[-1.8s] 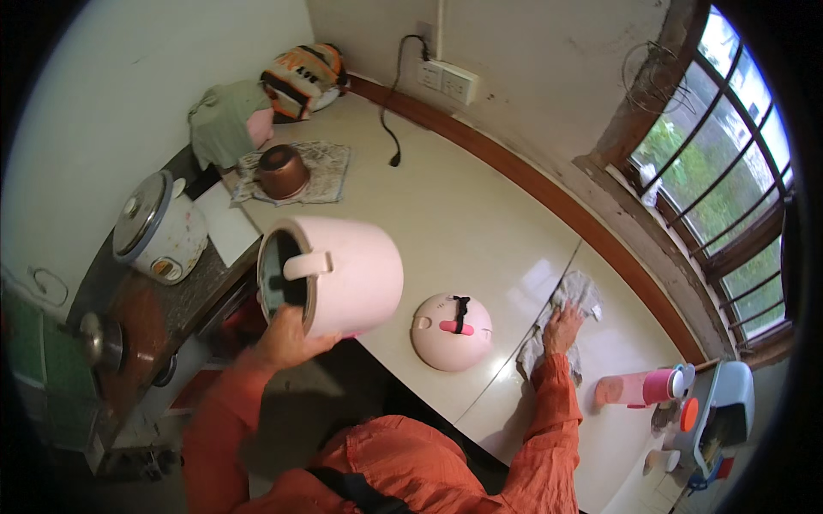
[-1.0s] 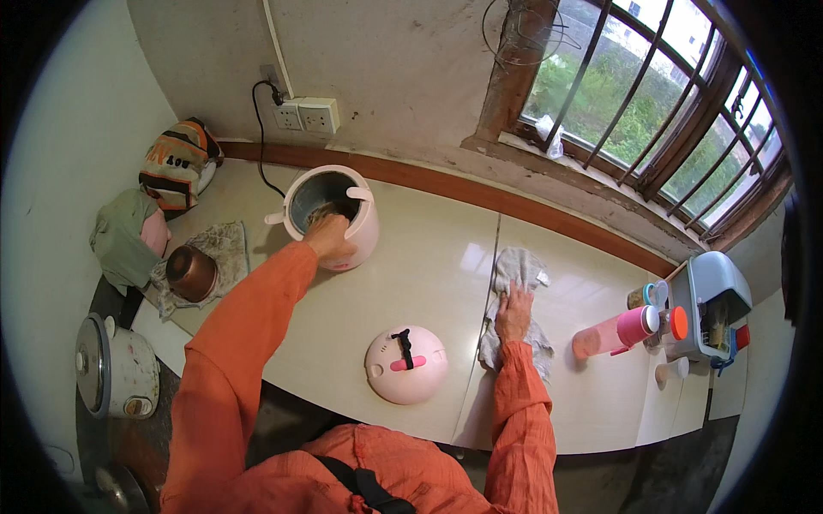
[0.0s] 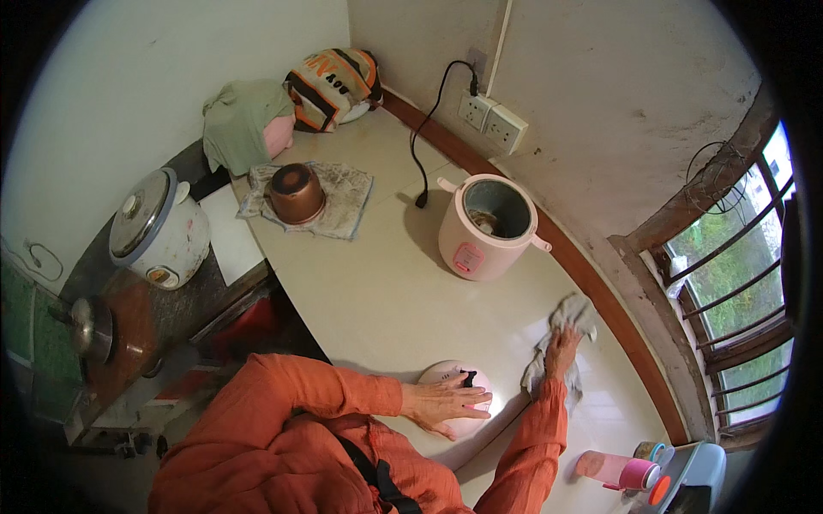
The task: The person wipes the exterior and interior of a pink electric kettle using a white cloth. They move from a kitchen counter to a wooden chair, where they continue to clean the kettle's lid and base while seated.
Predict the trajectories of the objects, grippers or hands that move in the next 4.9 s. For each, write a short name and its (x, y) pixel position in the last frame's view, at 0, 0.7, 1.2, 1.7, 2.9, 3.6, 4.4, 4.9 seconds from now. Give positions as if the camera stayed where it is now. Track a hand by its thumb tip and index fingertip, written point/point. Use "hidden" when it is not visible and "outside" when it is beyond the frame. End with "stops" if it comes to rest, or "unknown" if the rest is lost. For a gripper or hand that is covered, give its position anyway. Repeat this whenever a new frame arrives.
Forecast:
round pink lid: (454, 397) (409, 389) (369, 362) stops
white cloth: (561, 342) (452, 316) (412, 264) (398, 262) (359, 237) (369, 365) (404, 392) (468, 412)
copper-colored inner pot with dark interior: (296, 193) (296, 193) (296, 193) (311, 200) (329, 241) (337, 273) (343, 305) (335, 249)
left hand: (451, 437)/(488, 414) (409, 407)/(424, 402) (359, 322)/(369, 311) (278, 192)/(283, 195) (332, 269)/(324, 270) (302, 305)/(307, 305) (328, 329)/(330, 323) (328, 278)/(329, 279)
right hand: (557, 332)/(565, 323) (430, 328)/(427, 309) (394, 265)/(389, 246) (406, 249)/(401, 254) (366, 246)/(369, 235) (393, 356)/(396, 346) (452, 401)/(441, 399) (483, 416)/(485, 407)

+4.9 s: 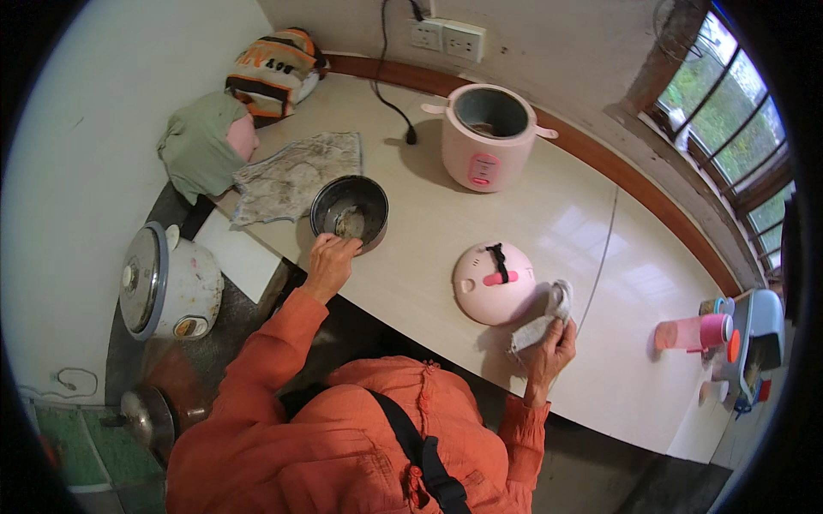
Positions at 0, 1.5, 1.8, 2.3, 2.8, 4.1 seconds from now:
white cloth: (544, 321) (530, 298) (519, 321) (517, 314) (529, 323) (522, 307)
copper-colored inner pot with dark interior: (350, 215) (349, 190) stops
left hand: (355, 246)/(356, 246) (493, 281)/(506, 249) (486, 290)/(503, 273) (486, 287)/(497, 273) (496, 290)/(506, 286) (494, 268)/(493, 260)
right hand: (560, 319)/(558, 311) (509, 298)/(532, 284) (489, 321)/(506, 302) (489, 319)/(503, 301) (510, 327)/(523, 312) (496, 328)/(504, 309)

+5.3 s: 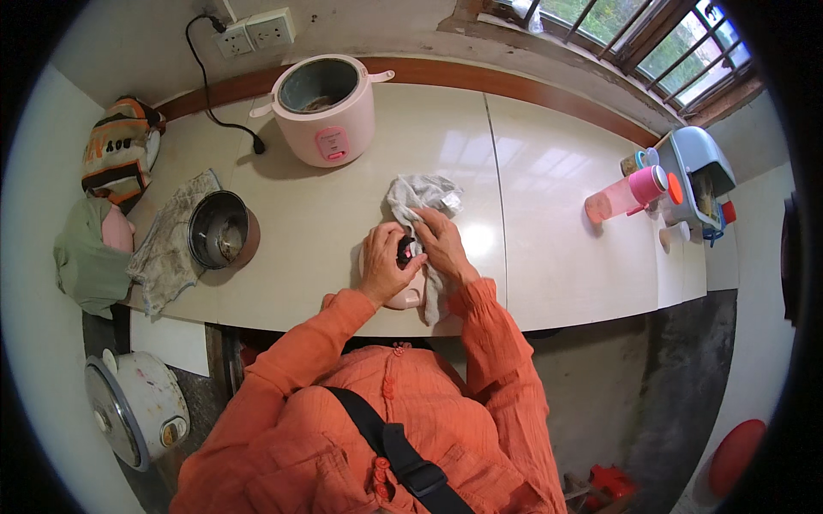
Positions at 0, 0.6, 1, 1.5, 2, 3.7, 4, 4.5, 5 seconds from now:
round pink lid: (397, 266) (398, 266) (397, 272) (388, 271) (388, 275) (462, 378) (465, 378) (452, 364) (445, 399)
white cloth: (426, 225) (433, 236) (449, 265) (435, 248) (423, 257) (470, 404) (462, 408) (439, 391) (436, 425)
copper-colored inner pot with dark interior: (224, 230) (224, 230) (224, 230) (224, 230) (224, 230) (505, 291) (522, 327) (510, 367) (494, 412)
left hand: (420, 253)/(403, 232) (424, 267)/(414, 246) (413, 270)/(405, 252) (397, 269)/(379, 252) (307, 263)/(304, 260) (478, 285)/(475, 297) (502, 315)/(493, 328) (494, 353)/(482, 359) (482, 397)/(472, 401)
right hand: (418, 224)/(414, 212) (417, 227)/(412, 217) (434, 275)/(434, 257) (423, 253)/(422, 237) (386, 273)/(395, 244) (460, 400)/(465, 401) (457, 404)/(460, 409) (440, 383)/(443, 390) (430, 410)/(432, 417)

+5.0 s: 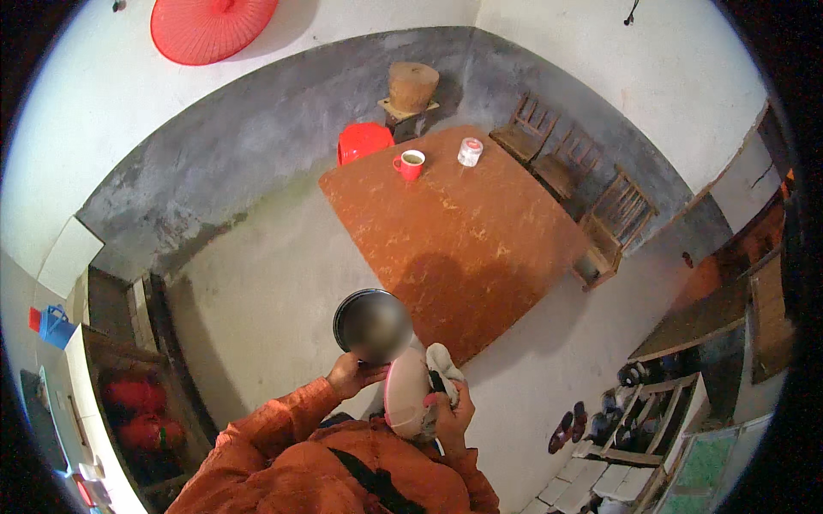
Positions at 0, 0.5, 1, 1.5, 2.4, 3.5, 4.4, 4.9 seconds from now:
round pink lid: (410, 393) (426, 336) (421, 306) (444, 356) (579, 396) (620, 247) (618, 257) (611, 275)
white cloth: (444, 371) (459, 323) (452, 308) (477, 362) (600, 396) (623, 238) (606, 243) (599, 262)
copper-colored inner pot with dark interior: (372, 326) (396, 270) (418, 248) (452, 276) (526, 265) (522, 253) (530, 269) (530, 269)
left hand: (368, 352)/(382, 355) (389, 288)/(400, 292) (404, 266)/(411, 273) (437, 289)/(442, 296) (518, 278)/(520, 282) (532, 261)/(532, 264) (624, 257)/(612, 260) (616, 281)/(608, 284)
right hand: (437, 394)/(441, 384) (450, 335)/(456, 330) (444, 312)/(452, 310) (463, 370)/(470, 368) (594, 402)/(596, 398) (623, 245)/(622, 239) (621, 246)/(614, 248) (602, 267)/(596, 275)

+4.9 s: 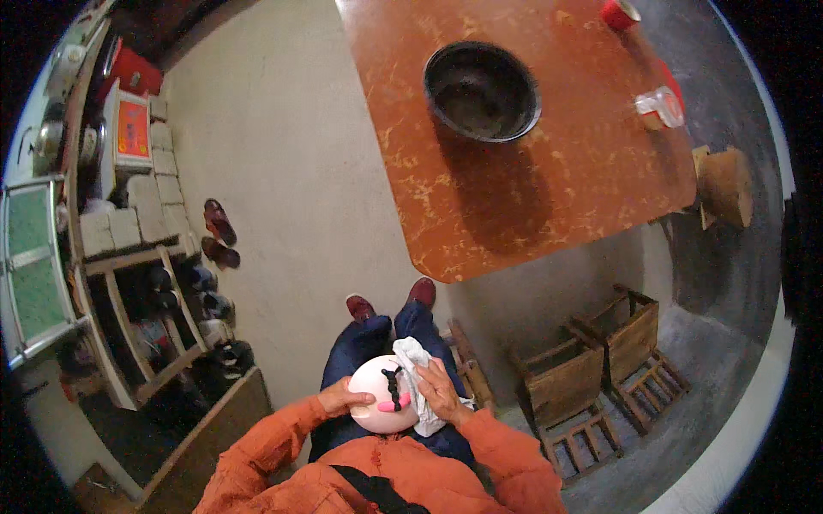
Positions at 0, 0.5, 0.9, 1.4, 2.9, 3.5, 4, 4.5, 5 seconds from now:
round pink lid: (383, 393) (372, 347) (371, 335) (381, 349) (370, 332) (377, 335) (375, 346) (373, 337) (369, 342)
white cloth: (422, 382) (407, 346) (399, 350) (418, 357) (404, 344) (403, 343) (403, 344) (388, 338) (397, 339)
left hand: (362, 391)/(372, 379) (362, 347)/(373, 342) (358, 335)/(378, 318) (377, 344)/(397, 322) (375, 311)/(374, 301) (384, 304)/(380, 307) (368, 329)/(371, 328) (371, 306)/(377, 311) (362, 332)/(360, 313)
right hand: (408, 379)/(402, 361) (400, 346)/(400, 328) (398, 334)/(402, 326) (415, 362)/(417, 348) (392, 342)/(394, 331) (397, 345)/(397, 335) (397, 343)/(400, 333) (378, 326)/(376, 316) (385, 351)/(392, 337)

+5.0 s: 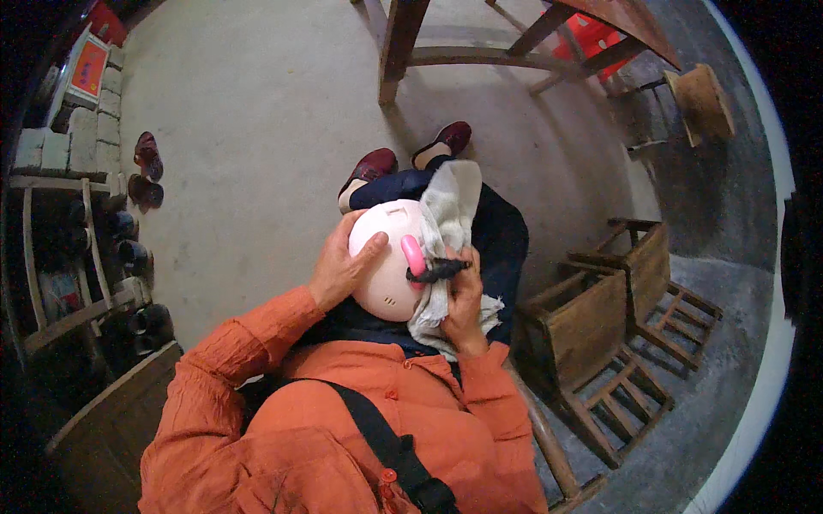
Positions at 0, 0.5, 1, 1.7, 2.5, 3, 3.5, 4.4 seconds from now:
white cloth: (449, 244) (441, 234) (430, 232) (429, 225) (408, 239) (425, 240) (442, 235) (440, 248)
left hand: (384, 233)/(374, 212) (391, 200)/(397, 201) (401, 214)/(400, 208) (392, 206)/(401, 216) (383, 214)/(398, 214) (379, 210)/(396, 217) (382, 211)/(393, 216) (419, 258)/(413, 253)
right hand: (428, 272)/(439, 243) (426, 266)/(435, 228) (432, 218)/(425, 196) (423, 207)/(413, 198) (399, 261)/(395, 235) (414, 220)/(411, 204) (445, 213)/(437, 203) (447, 222)/(445, 201)

